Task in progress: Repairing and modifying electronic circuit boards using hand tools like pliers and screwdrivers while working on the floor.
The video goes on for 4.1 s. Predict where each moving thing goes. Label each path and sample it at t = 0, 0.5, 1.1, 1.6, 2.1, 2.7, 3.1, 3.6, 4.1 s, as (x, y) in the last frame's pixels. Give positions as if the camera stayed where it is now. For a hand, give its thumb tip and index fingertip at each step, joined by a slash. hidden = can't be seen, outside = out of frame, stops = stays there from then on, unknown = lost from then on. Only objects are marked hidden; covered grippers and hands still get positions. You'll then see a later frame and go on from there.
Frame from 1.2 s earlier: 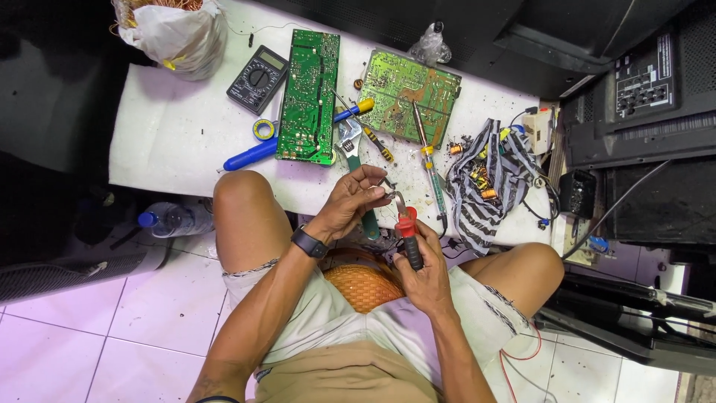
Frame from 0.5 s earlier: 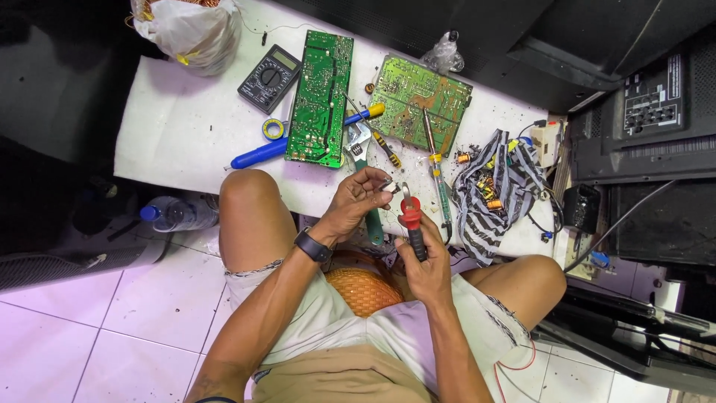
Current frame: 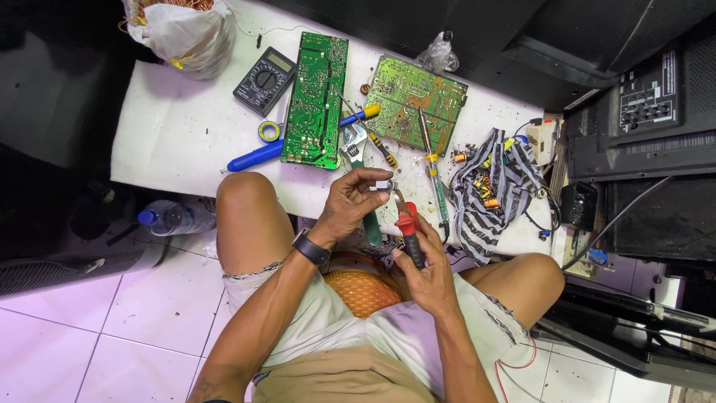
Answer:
red and black handled pliers: (407, 223) (403, 224) (406, 227) (402, 231) (405, 231) (389, 235) (382, 232) (394, 236) (394, 237)
small wire-wound coil component: (383, 186) (384, 190) (387, 197) (388, 194) (390, 199) (387, 193) (379, 190) (380, 194) (389, 195)
left hand: (388, 195)/(386, 172) (388, 193)/(386, 179) (391, 204)/(387, 173) (379, 190)/(392, 182) (394, 201)/(392, 183) (380, 192)/(393, 189) (368, 188)/(386, 186) (382, 202)/(381, 185) (386, 194)/(400, 194)
right hand: (395, 252)/(399, 226) (388, 252)/(394, 230) (394, 256)/(397, 234) (396, 264)/(391, 243) (393, 263)/(393, 242) (387, 276)/(381, 256) (391, 273)/(382, 257) (387, 270)/(379, 254) (401, 280)/(390, 264)

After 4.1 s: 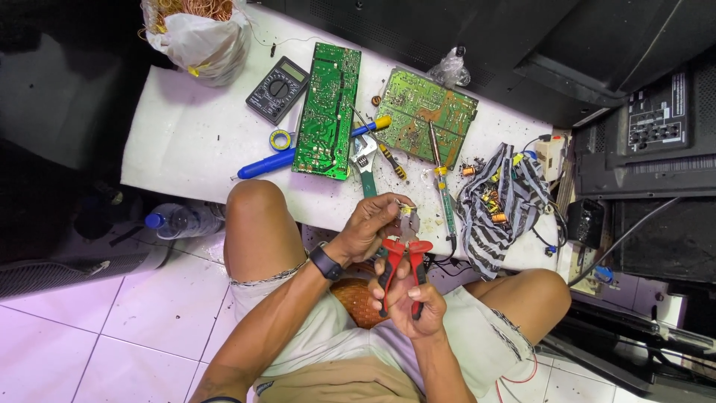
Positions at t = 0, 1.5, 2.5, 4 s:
red and black handled pliers: (406, 250) (453, 243) (405, 276) (444, 216)
small wire-wound coil component: (402, 208) (372, 189) (383, 192) (410, 226)
left hand: (399, 207)/(413, 207) (360, 176)/(380, 186) (376, 183)/(392, 188) (409, 229)/(419, 202)
right hand: (412, 293)/(402, 277) (444, 277)/(438, 255) (410, 290)/(393, 270) (422, 231)/(424, 225)

